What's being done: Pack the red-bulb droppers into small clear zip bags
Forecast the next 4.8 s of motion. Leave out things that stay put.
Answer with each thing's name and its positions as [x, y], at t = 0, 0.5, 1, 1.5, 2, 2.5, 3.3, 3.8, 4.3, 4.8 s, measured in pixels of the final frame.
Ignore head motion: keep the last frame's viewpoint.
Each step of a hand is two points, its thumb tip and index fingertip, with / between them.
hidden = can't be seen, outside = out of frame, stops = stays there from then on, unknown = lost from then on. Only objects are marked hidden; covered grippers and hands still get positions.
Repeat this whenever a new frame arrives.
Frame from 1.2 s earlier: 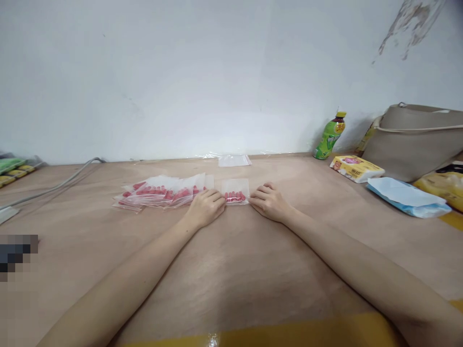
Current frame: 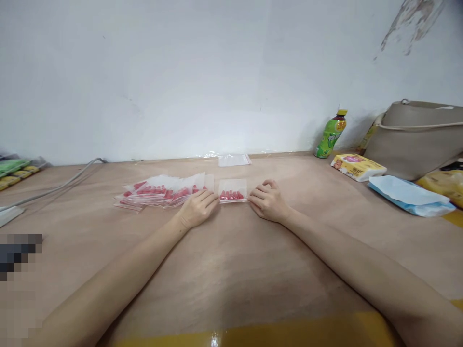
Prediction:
clear zip bag of red droppers: [233, 191] [236, 189] [276, 185] [283, 185] [283, 185] [283, 185] [283, 185] [283, 185] hidden hidden
clear zip bag of red droppers: hidden hidden [204, 186] [230, 188] [232, 190] [233, 189] [234, 190] [234, 191] [253, 187] [279, 182]
left hand: [219, 202]/[220, 203] [226, 204]/[226, 206] [207, 197]/[209, 199] [237, 201]/[240, 201] [228, 204]/[231, 201] [237, 203]/[239, 200] [232, 200]/[231, 204] [219, 202]/[222, 205] [210, 200]/[214, 194] [206, 195]/[211, 200]
right hand: [250, 199]/[251, 202] [238, 210]/[229, 198] [273, 198]/[277, 194] [248, 204]/[244, 197] [249, 196]/[248, 199] [249, 196]/[249, 200] [250, 196]/[252, 199] [250, 198]/[249, 195] [267, 188]/[262, 190] [290, 191]/[288, 185]

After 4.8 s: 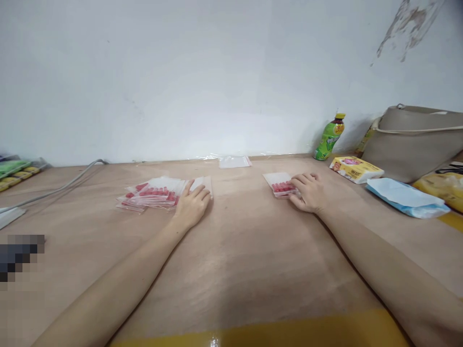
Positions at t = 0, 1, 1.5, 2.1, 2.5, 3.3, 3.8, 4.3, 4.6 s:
clear zip bag of red droppers: [202, 187] [230, 194] [230, 190] [230, 193] [230, 193] [254, 182] [276, 182] stops
clear zip bag of red droppers: hidden [189, 195] [189, 195] [189, 195] [189, 195] [191, 193] [211, 192] [221, 191] [226, 192]
left hand: [208, 197]/[213, 201] [231, 206]/[230, 202] [241, 203]/[238, 206] [227, 205]/[224, 207] [217, 204]/[214, 209] [209, 203]/[200, 204] [231, 203]/[228, 197] [226, 213]/[231, 198] [227, 208]/[234, 199]
right hand: [290, 193]/[289, 187] [246, 201]/[245, 204] [245, 202]/[245, 204] [248, 199]/[248, 202] [248, 199]/[248, 202] [272, 189]/[265, 192] [280, 196]/[275, 188] [238, 207]/[232, 205] [247, 202]/[238, 200]

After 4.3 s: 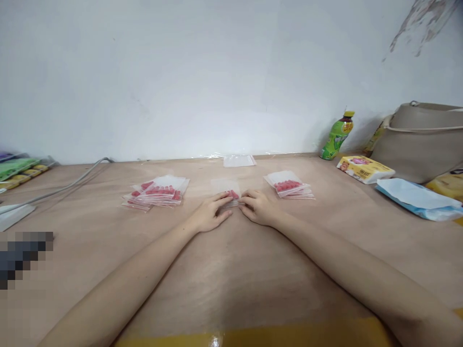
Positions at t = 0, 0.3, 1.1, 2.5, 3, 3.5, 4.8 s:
clear zip bag of red droppers: [226, 190] [231, 191] [233, 191] [232, 191] [232, 192] [259, 181] [301, 183]
clear zip bag of red droppers: [167, 186] [167, 186] [167, 186] [167, 186] [167, 186] [170, 187] [233, 192]
left hand: [231, 212]/[236, 197] [232, 207]/[239, 199] [226, 202]/[228, 204] [222, 202]/[219, 206] [222, 201]/[218, 205] [191, 195]/[173, 180] [229, 208]/[233, 198]
right hand: [242, 206]/[237, 204] [252, 201]/[243, 199] [248, 200]/[251, 202] [249, 197]/[251, 200] [245, 202]/[242, 195] [269, 188]/[261, 190] [250, 198]/[249, 201]

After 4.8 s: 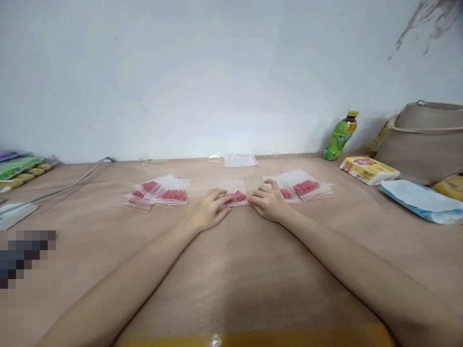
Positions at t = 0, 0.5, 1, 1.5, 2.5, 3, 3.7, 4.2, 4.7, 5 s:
clear zip bag of red droppers: [234, 193] [236, 193] [234, 190] [234, 192] [255, 182] [282, 186] [286, 187] stops
clear zip bag of red droppers: [175, 191] [175, 191] [175, 191] [175, 191] [176, 190] [181, 190] [236, 195] [237, 194] [237, 193] [235, 189]
left hand: [230, 208]/[235, 198] [240, 205]/[241, 203] [245, 201]/[242, 205] [225, 202]/[224, 205] [205, 194]/[202, 186] [200, 197]/[188, 193] [233, 209]/[237, 200] [233, 208]/[238, 198] [236, 209]/[240, 198] [248, 202]/[250, 203]
right hand: [251, 199]/[250, 202] [250, 200]/[251, 204] [249, 201]/[251, 203] [251, 200]/[252, 203] [272, 188]/[265, 191] [302, 194]/[299, 195] [252, 207]/[247, 203] [254, 202]/[247, 201] [254, 198]/[253, 202] [253, 198]/[254, 202]

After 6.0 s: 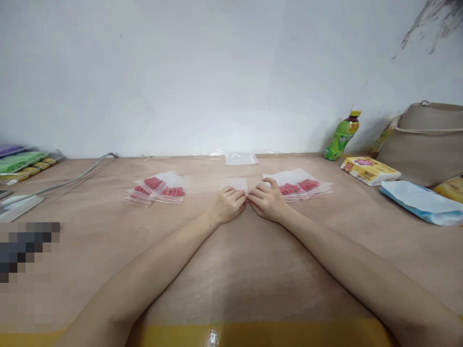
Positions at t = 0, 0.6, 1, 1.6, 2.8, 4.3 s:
clear zip bag of red droppers: [235, 188] [237, 189] [235, 189] [238, 189] [296, 181] [296, 181]
clear zip bag of red droppers: [174, 190] [174, 190] [174, 190] [174, 190] [232, 188] [234, 188]
left hand: [245, 199]/[245, 203] [238, 198]/[238, 201] [219, 198]/[221, 201] [216, 198]/[212, 188] [233, 206]/[233, 191] [245, 199]/[244, 204]

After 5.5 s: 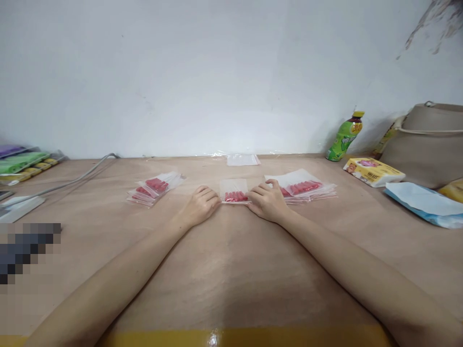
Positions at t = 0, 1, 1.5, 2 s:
clear zip bag of red droppers: [234, 192] [290, 187] stops
clear zip bag of red droppers: [161, 183] [170, 185] [233, 191] [234, 190]
left hand: [222, 201]/[220, 204] [191, 191]/[175, 186] [236, 212]/[237, 194] [228, 201]/[233, 197]
right hand: [249, 200]/[247, 199] [311, 194]/[308, 198] [257, 207]/[255, 200] [253, 198]/[252, 200]

